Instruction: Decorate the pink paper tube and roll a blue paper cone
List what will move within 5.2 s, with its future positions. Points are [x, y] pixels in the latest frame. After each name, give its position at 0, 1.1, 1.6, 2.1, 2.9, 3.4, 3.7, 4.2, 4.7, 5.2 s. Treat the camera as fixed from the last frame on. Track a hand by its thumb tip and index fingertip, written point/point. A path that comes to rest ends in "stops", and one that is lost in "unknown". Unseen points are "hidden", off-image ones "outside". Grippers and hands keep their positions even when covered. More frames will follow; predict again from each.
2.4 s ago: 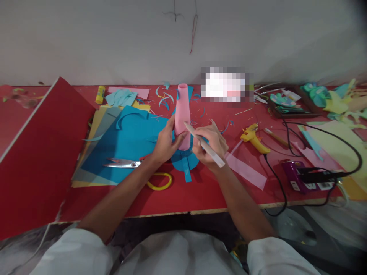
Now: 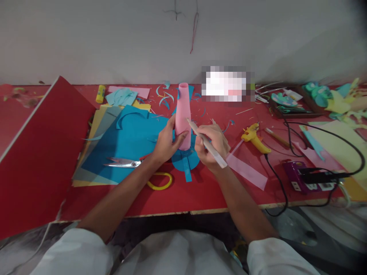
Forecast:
pink paper tube with blue flower base: [183, 118] [183, 118] [184, 118] [182, 118] [174, 121] [179, 111] [177, 112] [178, 109] [176, 109] [170, 111]
white glue pen: [207, 144] [206, 145] [207, 144] [211, 148] [219, 137] [195, 132] [194, 133] [198, 127] [195, 127] [194, 130]
left hand: [188, 135]/[182, 114] [189, 135]/[182, 113] [189, 135]/[182, 113] [189, 134]/[181, 112] [182, 132]/[174, 114] [184, 129]/[170, 104] [184, 131]/[171, 104] [183, 129]/[176, 107] [177, 128]/[175, 108] [178, 128]/[173, 114]
right hand: [197, 139]/[195, 132] [196, 140]/[195, 133] [197, 139]/[197, 132] [199, 141]/[198, 135] [204, 142]/[210, 124] [186, 128]/[186, 126] [183, 134]/[183, 126] [190, 126]/[189, 122] [187, 128]/[186, 124] [186, 128]/[183, 126]

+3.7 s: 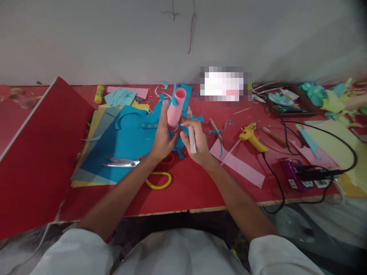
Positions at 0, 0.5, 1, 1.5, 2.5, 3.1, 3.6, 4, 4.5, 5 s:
pink paper tube with blue flower base: [175, 112] [176, 109] [174, 109] [168, 111] [89, 64] [95, 69] stops
white glue pen: [191, 132] [196, 127] [193, 127] [192, 130] [188, 129] [229, 115] [224, 127] stops
slim beige pen: [216, 129] [216, 129] [216, 129] [216, 129] [216, 129] [216, 129] [216, 128] [193, 133] [186, 148] [123, 107]
left hand: [182, 130]/[169, 104] [181, 128]/[174, 107] [175, 128]/[173, 108] [176, 127]/[171, 114] [120, 83]/[93, 66] [165, 131]/[164, 133] [161, 132]/[161, 133] [173, 143]/[182, 139] [178, 147]/[182, 147] [150, 126]/[149, 115]
right hand: [181, 133]/[181, 126] [188, 125]/[187, 122] [185, 128]/[184, 124] [184, 128]/[181, 125] [186, 136]/[174, 126] [224, 123]/[225, 109] [216, 134]/[218, 134] [199, 141]/[202, 144] [191, 150]/[194, 154] [201, 135]/[209, 143]

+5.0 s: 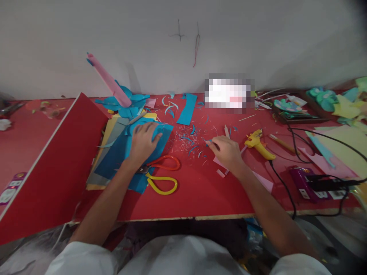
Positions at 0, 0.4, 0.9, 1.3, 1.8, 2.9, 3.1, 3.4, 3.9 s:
scissors with red and yellow handles: [149, 173] [149, 173] [149, 173] [149, 173] [149, 173] [149, 173] [148, 172] [158, 166] [178, 145]
blue paper offcut with curved cutout: [138, 125] [138, 125] [138, 125] [138, 125] [134, 127] [123, 129] [120, 127] [117, 125] [113, 129]
stack of pale green and yellow sheets: [107, 145] [107, 145] [107, 145] [107, 145] [105, 147] [101, 151] stops
left hand: [158, 133]/[158, 123] [163, 142]/[171, 128] [167, 140]/[168, 132] [165, 141]/[173, 129] [156, 140]/[164, 122] [151, 131]/[152, 124] unknown
right hand: [207, 141]/[215, 150] [207, 144]/[210, 151] [202, 148]/[206, 155] [200, 152]/[204, 157] [201, 151]/[204, 156] [183, 161]/[181, 158] [168, 160]/[164, 154] [183, 152]/[174, 151] [204, 144]/[194, 136]

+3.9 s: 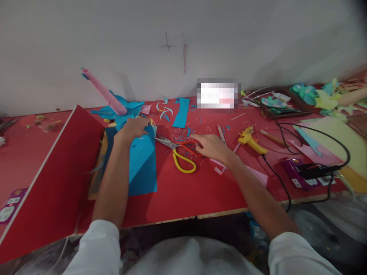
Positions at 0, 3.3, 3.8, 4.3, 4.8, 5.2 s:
scissors with red and yellow handles: [175, 147] [151, 132] stops
large blue paper sheet: [132, 161] [190, 159] [194, 158] [195, 162] [198, 165] [199, 158]
left hand: [146, 133]/[149, 126] [166, 119]/[168, 125] [170, 130]/[170, 129] [167, 132]/[166, 132] [188, 119]/[188, 120] [194, 115]/[189, 120]
right hand: [200, 144]/[190, 138] [201, 129]/[203, 134] [201, 129]/[209, 136] [201, 131]/[200, 128] [201, 132]/[198, 128] [205, 132]/[199, 124]

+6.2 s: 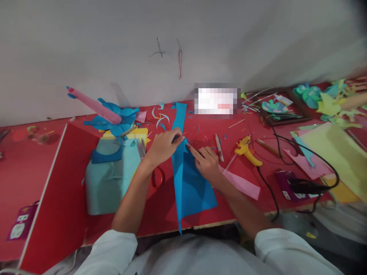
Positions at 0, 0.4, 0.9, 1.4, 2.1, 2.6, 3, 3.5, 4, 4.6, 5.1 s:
large blue paper sheet: [192, 184] [185, 184] [184, 183] [186, 181] [186, 176] [192, 167] [193, 167] [199, 164] [200, 172] [196, 163] [196, 168]
left hand: [184, 138]/[180, 142] [183, 139]/[181, 133] [184, 136]/[180, 127] [181, 140]/[182, 125] [179, 139]/[178, 119] [180, 132]/[177, 115] [179, 135]/[176, 116] [178, 135]/[176, 115] [182, 132]/[178, 114] [173, 121]/[169, 109] [171, 129]/[171, 112]
right hand: [196, 154]/[185, 146] [191, 158]/[184, 151] [179, 145]/[184, 140] [180, 143]/[188, 143] [190, 141]/[196, 141] [190, 130]/[195, 134] [185, 131]/[194, 134] [193, 129]/[197, 131] [177, 141]/[175, 138] [170, 143]/[167, 129] [169, 146]/[163, 133]

